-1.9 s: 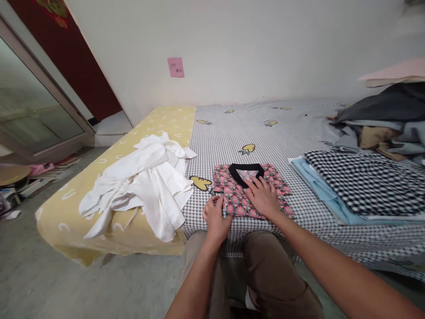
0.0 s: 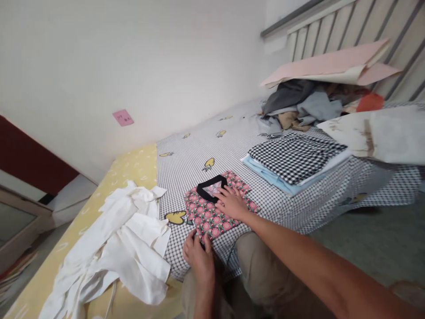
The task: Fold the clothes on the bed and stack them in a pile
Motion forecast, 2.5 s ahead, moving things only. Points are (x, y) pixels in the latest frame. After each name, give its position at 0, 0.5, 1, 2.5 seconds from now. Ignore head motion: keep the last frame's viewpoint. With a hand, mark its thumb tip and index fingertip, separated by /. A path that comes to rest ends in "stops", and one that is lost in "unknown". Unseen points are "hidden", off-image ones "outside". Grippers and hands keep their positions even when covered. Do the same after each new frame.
right hand: (217, 203)/(214, 194) (238, 211)/(232, 204) (238, 248)/(236, 247) (237, 238)/(232, 236)

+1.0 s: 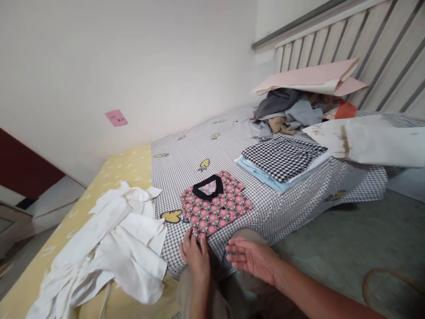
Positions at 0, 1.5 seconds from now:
left hand: (200, 236)/(200, 235) (197, 227)/(201, 232)
right hand: (233, 242)/(231, 243) (232, 233)/(227, 232)

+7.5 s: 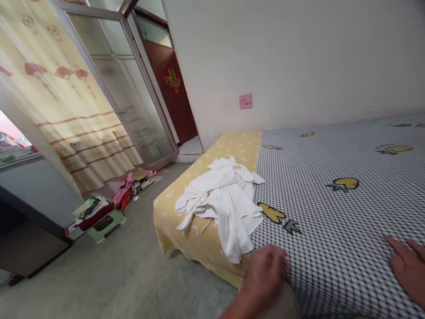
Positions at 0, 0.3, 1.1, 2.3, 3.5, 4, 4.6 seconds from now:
white blouse with bow: (224, 199) (225, 197) (227, 200) (264, 216) (303, 235) (301, 240) (305, 242)
left hand: (277, 248)/(289, 264) (211, 189)/(210, 180) (195, 169)/(198, 165) (271, 248)/(257, 237) (303, 268)/(289, 243) (313, 267)/(313, 277) (291, 254)/(295, 245)

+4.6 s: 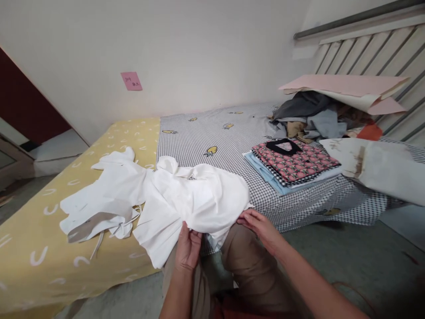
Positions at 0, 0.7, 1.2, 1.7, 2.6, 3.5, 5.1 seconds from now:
white blouse with bow: (194, 206) (194, 203) (195, 203) (196, 202) (198, 206) (196, 247) (215, 230)
left hand: (186, 221)/(188, 212) (182, 222)/(183, 213) (187, 221)/(190, 219) (195, 226)/(193, 223) (202, 240)/(203, 241) unknown
right hand: (245, 214)/(241, 214) (219, 250)/(217, 249) (224, 224)/(218, 226) (231, 216)/(222, 223) (233, 220)/(220, 215) (237, 256)/(219, 245) (265, 238)/(256, 231)

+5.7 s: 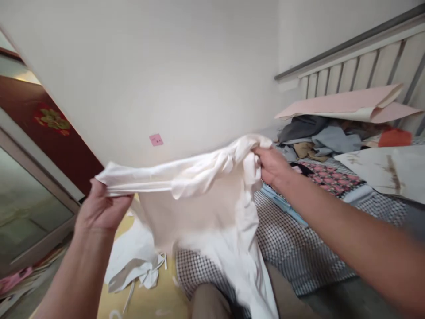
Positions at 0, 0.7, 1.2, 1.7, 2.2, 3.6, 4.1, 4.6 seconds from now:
white blouse with bow: (203, 199) (225, 228) (228, 226) (219, 233) (225, 229) (230, 234) stops
left hand: (107, 182)/(115, 169) (176, 284)/(177, 271) (224, 277)/(226, 275) (210, 282)/(212, 288) (231, 274)/(233, 274) (220, 277)/(227, 272) (236, 283)/(236, 282) (233, 282)/(235, 279)
right hand: (246, 147)/(245, 146) (290, 241)/(284, 226) (278, 273)/(281, 272) (260, 226)/(250, 217) (290, 252)/(293, 257) (283, 245)/(283, 246) (299, 248)/(303, 247) (259, 270)/(252, 268)

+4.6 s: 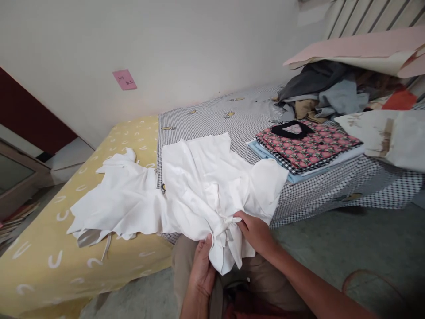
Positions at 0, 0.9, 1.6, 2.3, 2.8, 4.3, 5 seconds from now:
left hand: (213, 234)/(215, 229) (189, 256)/(182, 252) (218, 227)/(220, 227) (217, 229)/(219, 230) (214, 228)/(216, 232) (216, 233)/(222, 230) (211, 231)/(217, 233)
right hand: (238, 221)/(231, 219) (237, 224)/(230, 221) (243, 215)/(241, 213) (256, 211)/(258, 205) (234, 221)/(223, 219) (233, 221)/(226, 211) (253, 201)/(253, 206)

